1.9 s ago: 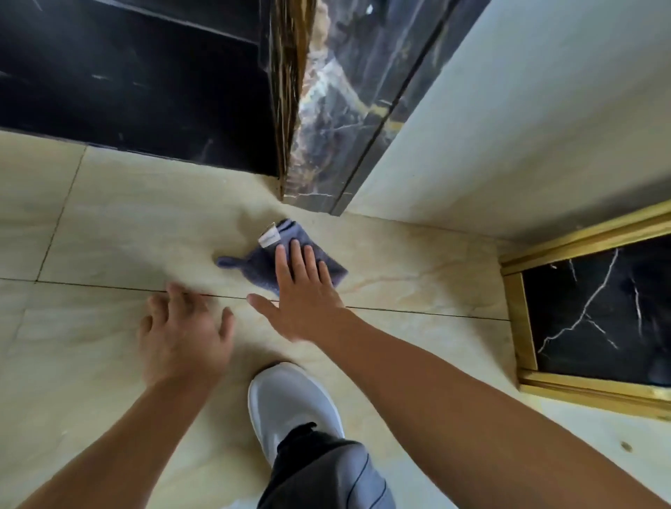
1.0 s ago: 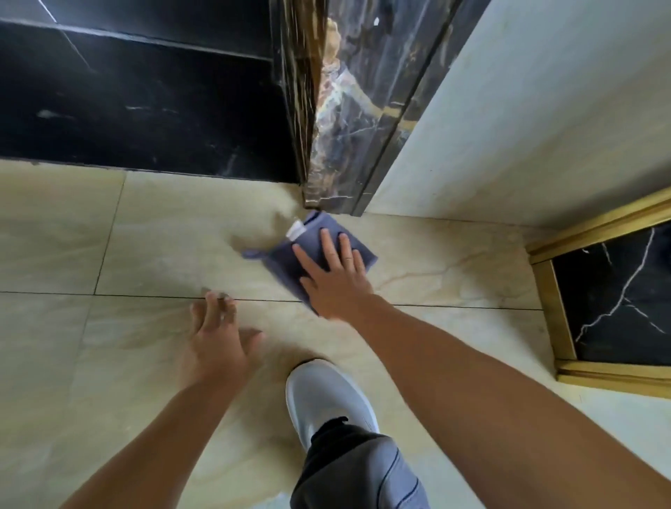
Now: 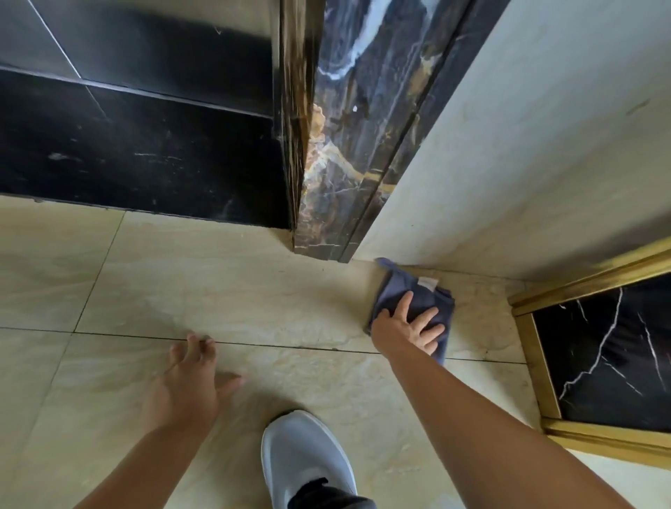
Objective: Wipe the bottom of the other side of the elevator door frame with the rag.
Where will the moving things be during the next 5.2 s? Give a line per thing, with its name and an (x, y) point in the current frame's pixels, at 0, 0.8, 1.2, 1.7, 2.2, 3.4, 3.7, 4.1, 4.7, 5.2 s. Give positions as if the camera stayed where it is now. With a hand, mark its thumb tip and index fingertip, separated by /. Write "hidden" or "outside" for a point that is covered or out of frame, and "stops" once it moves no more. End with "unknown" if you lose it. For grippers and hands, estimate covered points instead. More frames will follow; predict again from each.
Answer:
blue-gray rag: (413, 310) (242, 202) (248, 187) (237, 265) (291, 315) (401, 290) (273, 320) (370, 297) (387, 293) (365, 283)
left hand: (240, 382)/(207, 353) (241, 426)/(208, 373) (246, 381)/(208, 342) (236, 367)/(203, 331) (236, 372)/(207, 338) (236, 377)/(204, 338) (236, 385)/(206, 345) (234, 377)/(199, 346) (230, 376)/(200, 343) (198, 404)/(188, 357)
right hand: (385, 310)/(409, 294) (223, 221)/(237, 195) (227, 203)/(242, 179) (221, 297)/(228, 262) (288, 347)/(282, 313) (380, 304)/(394, 281) (264, 348)/(256, 312) (348, 317)/(359, 288) (359, 305)/(376, 283) (348, 313)/(362, 292)

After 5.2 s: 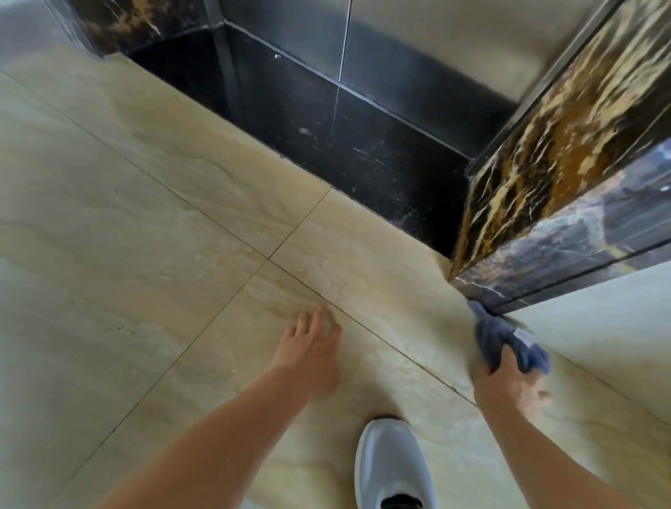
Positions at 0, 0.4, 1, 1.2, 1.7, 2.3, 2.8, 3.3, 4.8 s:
blue-gray rag: (508, 344) (363, 293) (161, 71) (182, 64) (198, 47) (126, 73) (39, 60) (169, 55) (89, 74)
left hand: (332, 363)/(338, 322) (202, 352)/(202, 325) (129, 199)/(133, 206) (132, 139)/(134, 144) (127, 104)/(109, 96) (127, 109)/(106, 100) (130, 114)/(109, 111) (133, 114)/(114, 115) (119, 97)/(91, 89)
right hand: (479, 362)/(499, 351) (371, 280)/(383, 295) (160, 62)/(165, 71) (181, 56)/(185, 67) (190, 44)/(201, 44) (113, 84)/(121, 67) (33, 72)/(30, 57) (174, 61)/(166, 47) (87, 88)/(82, 71)

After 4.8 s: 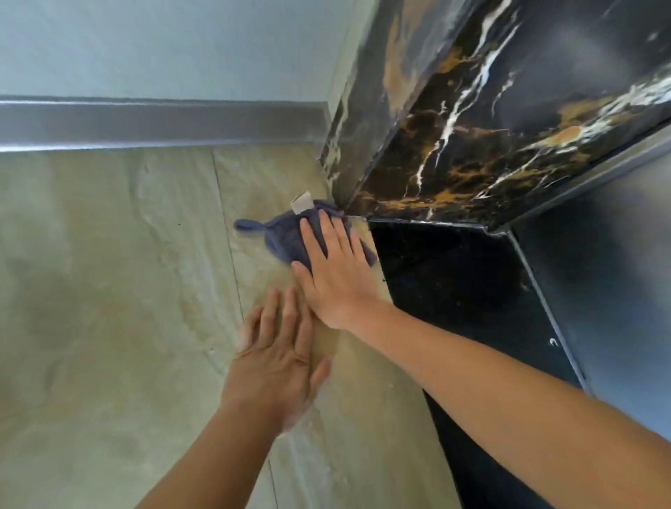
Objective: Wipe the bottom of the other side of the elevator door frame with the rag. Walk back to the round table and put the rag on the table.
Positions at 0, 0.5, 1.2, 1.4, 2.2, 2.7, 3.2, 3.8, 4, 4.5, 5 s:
blue-gray rag: (312, 236) (277, 169) outside hidden hidden hidden hidden hidden hidden hidden hidden
left hand: (331, 350)/(303, 289) (329, 354)/(305, 293) outside unknown
right hand: (297, 260)/(307, 220) (265, 193)/(279, 159) outside unknown

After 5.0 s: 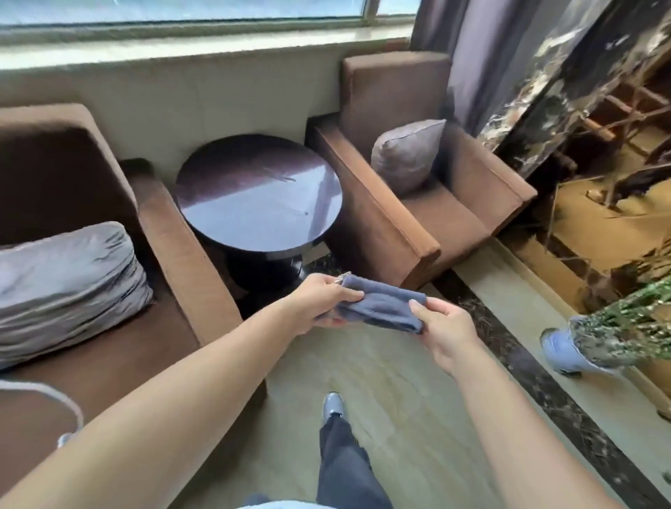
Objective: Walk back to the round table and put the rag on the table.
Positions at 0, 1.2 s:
blue-gray rag: (380, 304) (284, 219)
left hand: (362, 296)/(359, 297) (269, 220)/(263, 227)
right hand: (407, 305)/(405, 301) (295, 209)/(294, 208)

